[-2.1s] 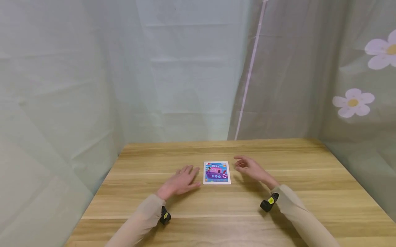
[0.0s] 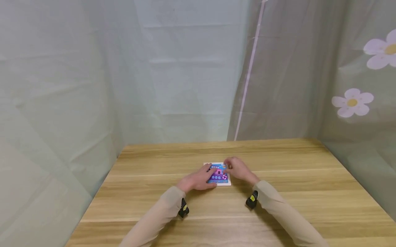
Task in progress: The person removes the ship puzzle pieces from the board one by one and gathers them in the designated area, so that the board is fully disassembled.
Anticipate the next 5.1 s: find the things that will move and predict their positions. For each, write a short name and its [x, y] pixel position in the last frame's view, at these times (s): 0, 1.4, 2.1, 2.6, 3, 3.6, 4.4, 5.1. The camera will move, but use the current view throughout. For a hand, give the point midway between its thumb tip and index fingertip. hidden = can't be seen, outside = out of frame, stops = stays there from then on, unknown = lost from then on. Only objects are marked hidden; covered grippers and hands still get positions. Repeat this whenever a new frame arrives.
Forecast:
light blue sky puzzle piece: [223, 167] [222, 166] [229, 164] [234, 165] [237, 165] stops
right hand: [216, 169] [216, 163] [223, 161] [228, 161] [230, 162] [231, 163] [231, 164] [225, 160]

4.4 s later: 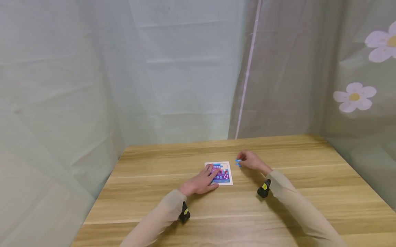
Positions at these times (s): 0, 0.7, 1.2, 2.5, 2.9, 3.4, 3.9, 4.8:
right hand: [232, 162] [226, 159] [221, 161] [217, 164] stops

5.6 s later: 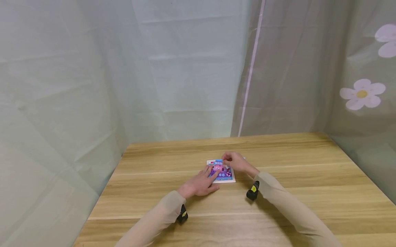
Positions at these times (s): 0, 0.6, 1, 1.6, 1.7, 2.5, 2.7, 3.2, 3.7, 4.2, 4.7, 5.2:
blue puzzle piece with ship windows: [219, 163] [223, 162] [228, 161] [236, 159] [237, 159] [247, 158] [248, 157] [251, 158] stops
right hand: [216, 163] [220, 160] [224, 159] [232, 157] [233, 156] [243, 156] [245, 156] [248, 157] [248, 159] stops

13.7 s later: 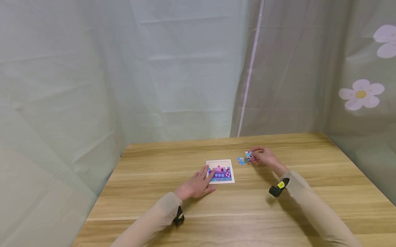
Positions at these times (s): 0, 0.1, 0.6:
red and turquoise striped puzzle piece: [249, 155] [250, 155] [258, 156]
right hand: [245, 153] [247, 153] [254, 155]

